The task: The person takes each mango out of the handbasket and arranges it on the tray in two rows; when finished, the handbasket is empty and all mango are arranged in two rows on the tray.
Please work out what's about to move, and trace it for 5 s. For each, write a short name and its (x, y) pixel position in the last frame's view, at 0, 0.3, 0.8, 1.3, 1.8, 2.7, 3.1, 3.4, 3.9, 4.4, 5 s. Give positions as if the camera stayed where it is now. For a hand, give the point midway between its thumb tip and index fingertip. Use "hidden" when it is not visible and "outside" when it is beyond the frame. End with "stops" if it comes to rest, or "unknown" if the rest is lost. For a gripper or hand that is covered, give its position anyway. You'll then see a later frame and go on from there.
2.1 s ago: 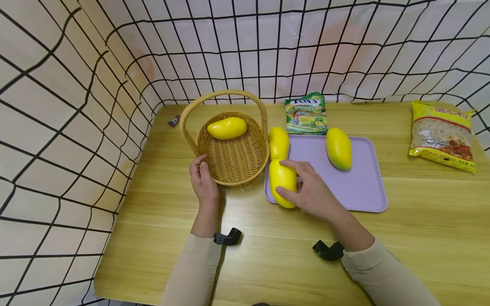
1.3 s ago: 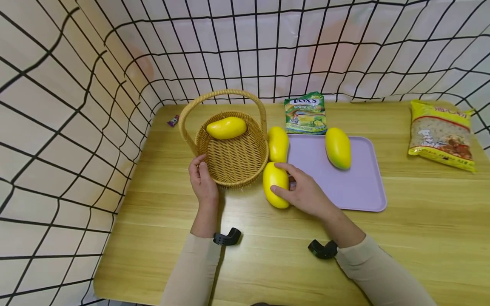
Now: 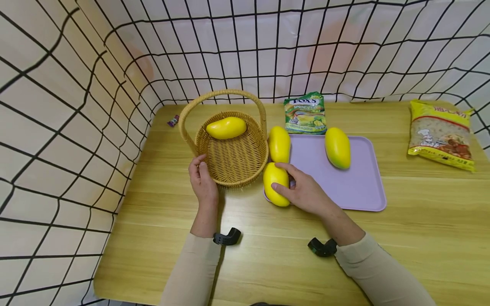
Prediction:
yellow mango: (227, 128) (227, 128) (227, 128) (227, 128) (227, 128) (224, 128) (224, 128) (223, 129) (220, 142) stops
right hand: (276, 174) (277, 173) (283, 169) (249, 172) (224, 155) (226, 127) (224, 125) (222, 125) (218, 134) (216, 139) (218, 138)

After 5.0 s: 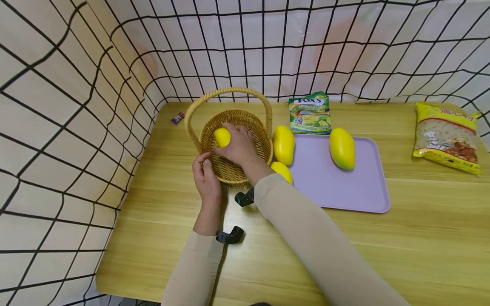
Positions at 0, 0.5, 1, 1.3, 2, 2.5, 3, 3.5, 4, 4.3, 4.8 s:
yellow mango: (224, 138) (224, 138) (224, 138) (225, 137) (226, 135) (229, 148) (241, 162) (249, 180) (262, 196) (272, 195) (289, 191)
right hand: (222, 136) (224, 136) (225, 136) (225, 136) (225, 131) (229, 146) (243, 162) (253, 178) (270, 186) (279, 184) (296, 177)

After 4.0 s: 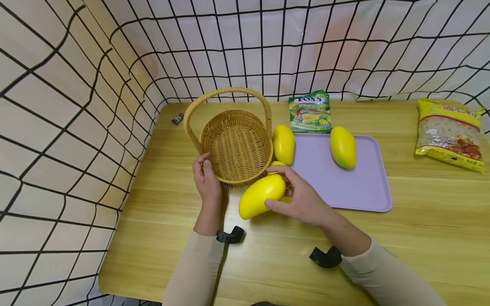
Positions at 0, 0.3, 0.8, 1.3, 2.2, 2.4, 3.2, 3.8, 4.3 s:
yellow mango: (262, 196) (272, 195) (289, 191) (307, 188) (323, 188) (326, 188) (337, 185) stops
right hand: (270, 186) (278, 184) (296, 177) (314, 165) (322, 172) (325, 172) (337, 173) stops

